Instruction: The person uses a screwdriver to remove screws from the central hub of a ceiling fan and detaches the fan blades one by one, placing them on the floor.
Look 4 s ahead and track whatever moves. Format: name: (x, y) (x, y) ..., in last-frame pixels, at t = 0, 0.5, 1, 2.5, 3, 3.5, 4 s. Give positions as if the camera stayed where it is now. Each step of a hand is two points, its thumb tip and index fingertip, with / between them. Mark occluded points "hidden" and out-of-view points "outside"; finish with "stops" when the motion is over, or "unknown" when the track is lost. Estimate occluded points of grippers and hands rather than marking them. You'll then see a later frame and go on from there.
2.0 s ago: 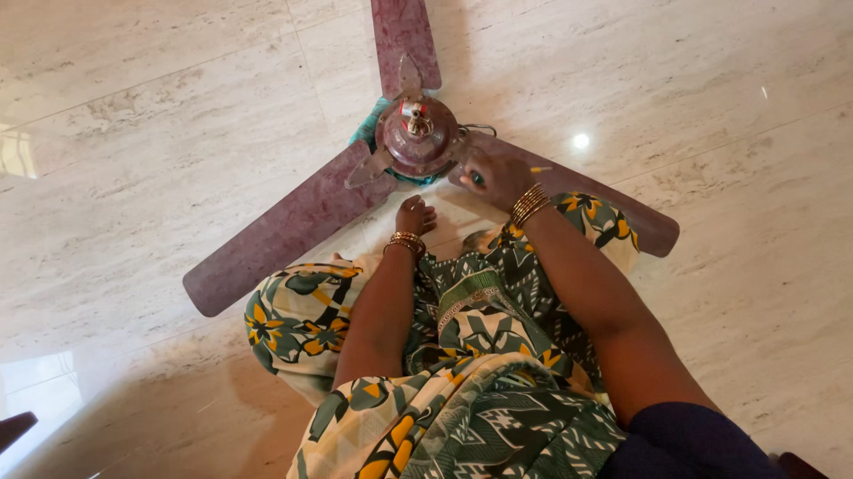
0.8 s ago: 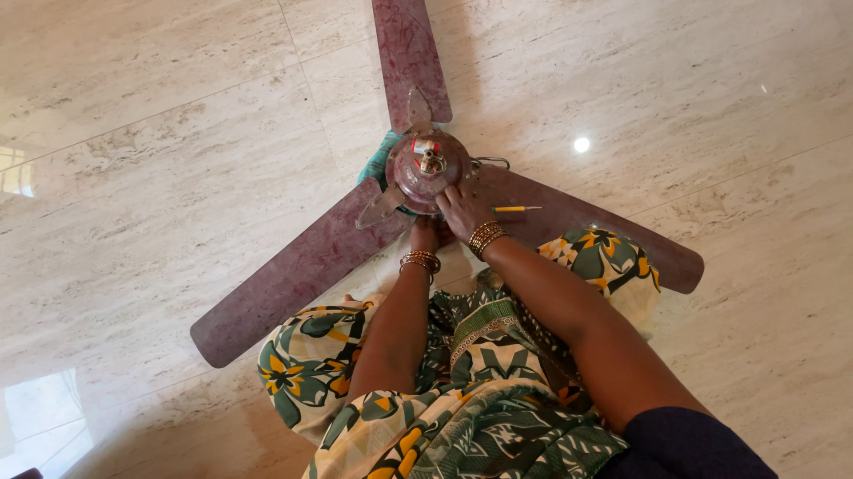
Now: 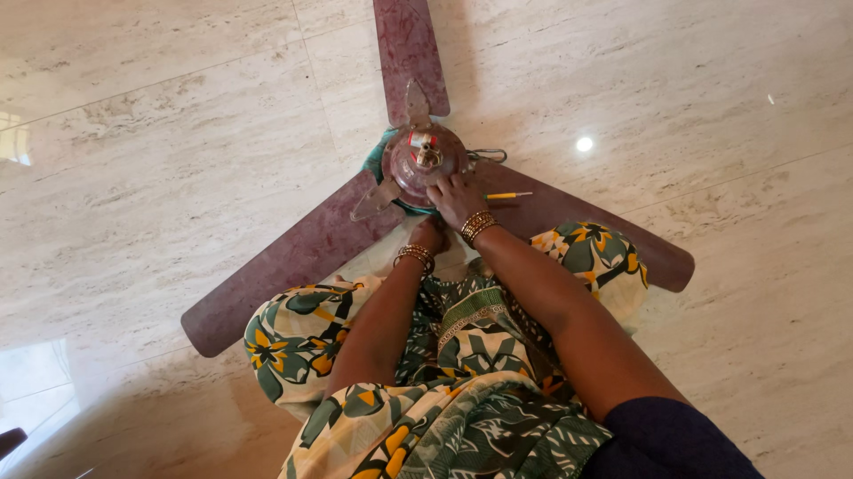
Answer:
green-handled screwdriver with yellow shaft: (493, 197) (493, 197) (493, 197) (494, 160) (490, 163) stops
left hand: (449, 235)/(443, 221) (452, 237)/(446, 225) (407, 243)/(397, 239) (455, 247)/(443, 206) (448, 248)/(441, 208) (452, 237)/(454, 214) (455, 243)/(458, 220)
right hand: (439, 199)/(433, 189) (440, 205)/(436, 198) (448, 206)/(444, 199) (495, 155)/(505, 140) (491, 157)/(499, 142) stops

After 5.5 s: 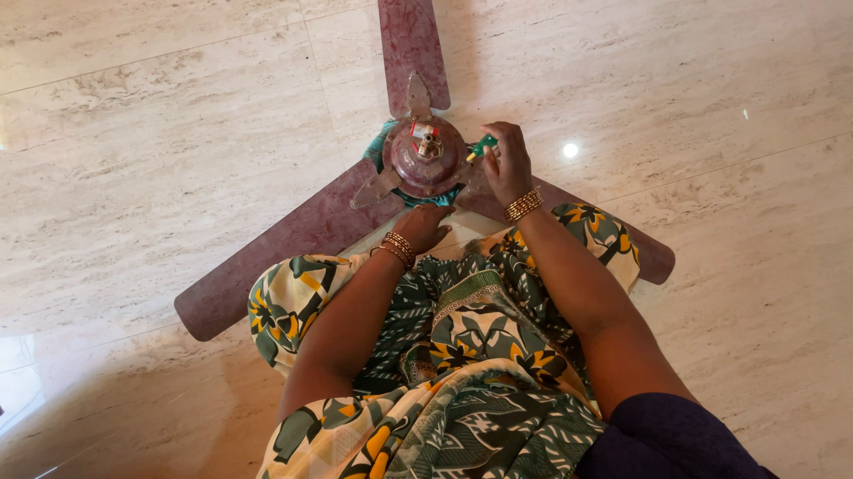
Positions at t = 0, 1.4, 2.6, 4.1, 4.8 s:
green-handled screwdriver with yellow shaft: (480, 149) (484, 149) (473, 149) (466, 150) (463, 155)
left hand: (449, 230)/(452, 208) (449, 231)/(453, 209) (457, 167)/(462, 135) (459, 158)/(458, 141) (459, 160)/(457, 147)
right hand: (486, 145)/(485, 125) (495, 144)/(493, 127) (473, 139)/(476, 128) (469, 154)/(464, 133) (462, 158)/(461, 142)

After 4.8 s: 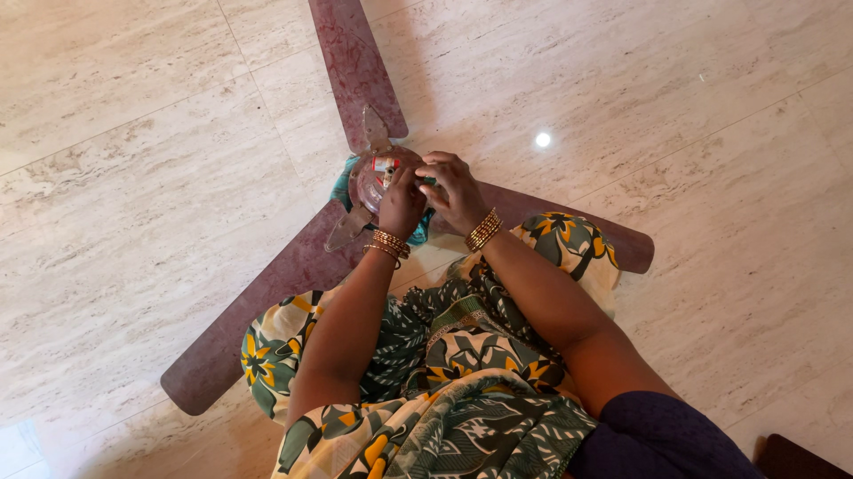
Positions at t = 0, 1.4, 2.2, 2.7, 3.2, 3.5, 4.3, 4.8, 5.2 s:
green-handled screwdriver with yellow shaft: (426, 181) (446, 166) (446, 166) (444, 166) (442, 166) (448, 163) (444, 165) (435, 172) (436, 171)
right hand: (426, 184)/(422, 170) (440, 162)/(455, 142) (437, 161)/(456, 144) (436, 160)/(454, 144) (435, 162)/(451, 143) (439, 158)/(459, 141) (437, 160)/(449, 139) (441, 172)/(428, 154) (440, 168)/(433, 150)

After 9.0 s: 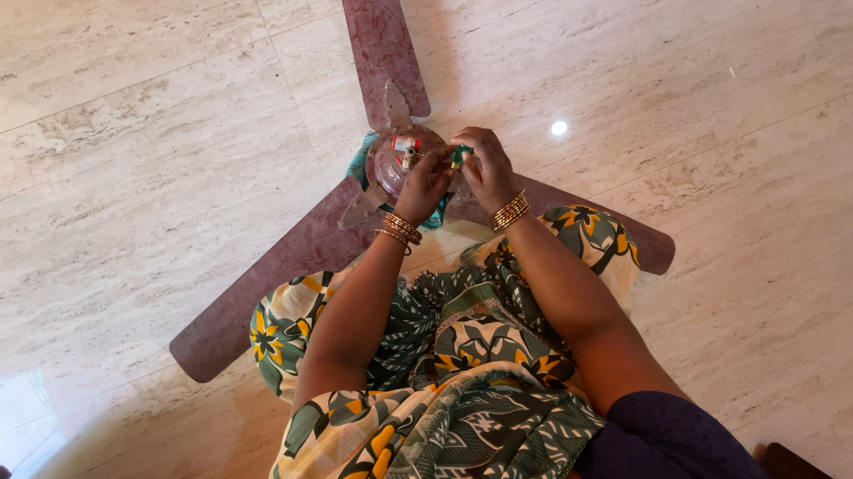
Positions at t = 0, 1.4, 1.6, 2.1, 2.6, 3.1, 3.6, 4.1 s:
green-handled screwdriver with yellow shaft: (458, 157) (457, 154) (454, 157) (429, 147) (403, 148) (400, 148) (406, 150) (450, 173)
small metal screw: hidden hidden hidden hidden (470, 156) (488, 154) (505, 152) (505, 152)
left hand: (453, 173)/(452, 148) (452, 173)/(451, 147) (451, 174)/(449, 147) (433, 159)/(432, 147) (407, 152)/(407, 139) (405, 155)/(405, 140) (411, 158)/(409, 141) (446, 186)/(447, 169)
right hand: (463, 153)/(455, 137) (457, 154)/(459, 135) (451, 159)/(455, 141) (466, 158)/(462, 139) (468, 154)/(477, 147) (508, 152)/(506, 152) (510, 124)/(512, 119) (445, 184)/(446, 160)

